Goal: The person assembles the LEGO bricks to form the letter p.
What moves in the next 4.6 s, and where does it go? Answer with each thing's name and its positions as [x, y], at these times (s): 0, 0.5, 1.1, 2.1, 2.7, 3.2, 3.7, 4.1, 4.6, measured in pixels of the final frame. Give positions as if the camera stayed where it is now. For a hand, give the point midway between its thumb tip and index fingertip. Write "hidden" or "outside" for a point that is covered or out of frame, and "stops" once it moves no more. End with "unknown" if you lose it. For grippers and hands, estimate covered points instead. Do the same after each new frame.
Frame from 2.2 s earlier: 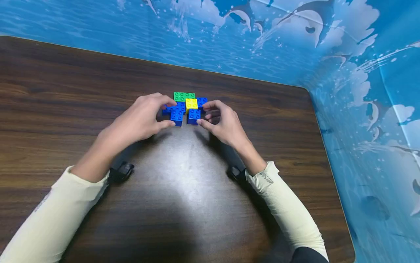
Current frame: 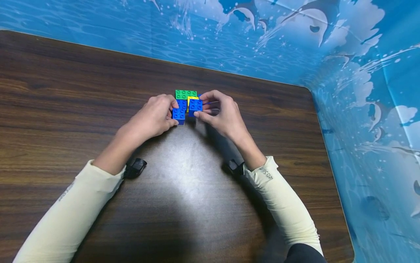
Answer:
blue square brick: [179, 116] [179, 118] [179, 121] [179, 121] [178, 121] [178, 121] [175, 123] stops
blue square brick: [196, 107] [184, 106] [179, 108] [179, 108] [180, 108] [180, 108] [175, 111] stops
right hand: [193, 107] [182, 106] [176, 108] [177, 110] [190, 102] [204, 100] [200, 97] [185, 96] [179, 96]

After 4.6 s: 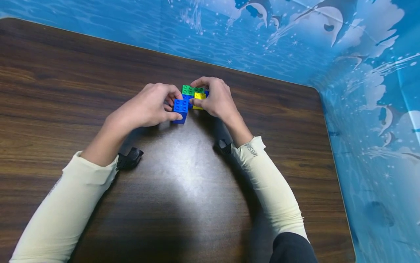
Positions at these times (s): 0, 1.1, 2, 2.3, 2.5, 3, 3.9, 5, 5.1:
long blue brick: [186, 99] [186, 100] [199, 87] [199, 85] [198, 87] [190, 100] [190, 104] stops
right hand: [186, 93] [184, 102] [201, 85] [202, 84] [202, 85] [195, 99] [192, 106] stops

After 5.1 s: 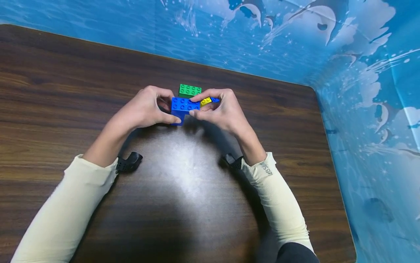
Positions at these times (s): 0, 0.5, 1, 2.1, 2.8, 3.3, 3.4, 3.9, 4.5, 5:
blue square brick: [215, 100] [215, 100] [215, 100] [216, 97] [217, 89] [205, 84] [201, 85] [187, 89] [182, 92] [180, 94]
left hand: [173, 115] [175, 113] [174, 106] stops
right hand: [186, 107] [194, 102] [212, 94] [209, 95] [213, 84] [199, 80] [195, 80] [177, 87] [172, 92] [171, 94]

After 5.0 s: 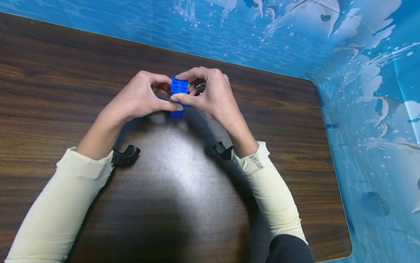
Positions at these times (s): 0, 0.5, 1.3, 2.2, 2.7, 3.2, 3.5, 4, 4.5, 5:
yellow square brick: [204, 94] [204, 94] [204, 94] [203, 93] [201, 94] [205, 95] [209, 89] [211, 82] [205, 88] [203, 90]
left hand: [176, 100] [177, 100] [176, 100] [176, 91] [177, 91] [174, 93] stops
right hand: [170, 88] [170, 90] [206, 81] [202, 91] [198, 93] [202, 93] [207, 88] [210, 82] [205, 86] [201, 90]

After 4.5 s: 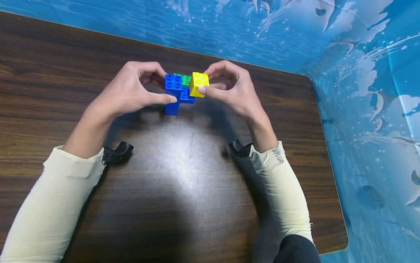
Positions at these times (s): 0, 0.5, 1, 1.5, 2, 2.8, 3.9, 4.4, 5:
long green brick: [185, 80] [185, 80] [185, 80] [185, 80] [185, 80] [185, 80] [180, 75] [185, 73] [192, 65]
right hand: [199, 82] [195, 87] [195, 88] [195, 90] [194, 89] [195, 75] [188, 80] [194, 78] [200, 71]

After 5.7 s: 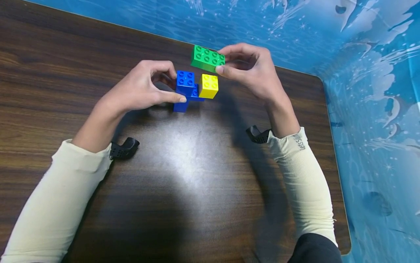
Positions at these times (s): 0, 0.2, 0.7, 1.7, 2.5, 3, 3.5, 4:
blue square brick: [180, 109] [180, 109] [181, 109] [180, 109] [181, 109] [181, 108] [183, 112] [188, 117]
blue square brick: [181, 104] [181, 105] [182, 104] [182, 104] [183, 103] [181, 100] [185, 99] [191, 100]
blue square brick: [185, 83] [185, 83] [186, 86] [185, 90] [185, 90] [183, 85] [188, 75] [195, 74]
yellow square brick: [209, 85] [209, 87] [209, 90] [209, 90] [209, 88] [209, 85] [213, 78] [215, 78]
long green brick: [209, 58] [203, 61] [198, 72] [195, 76] [196, 75] [194, 69] [199, 56] [204, 61]
left hand: [176, 92] [177, 92] [178, 92] [178, 93] [176, 93] [174, 99] [176, 103] [179, 105]
right hand: [214, 63] [210, 66] [204, 74] [200, 80] [200, 78] [205, 73] [209, 61] [209, 64]

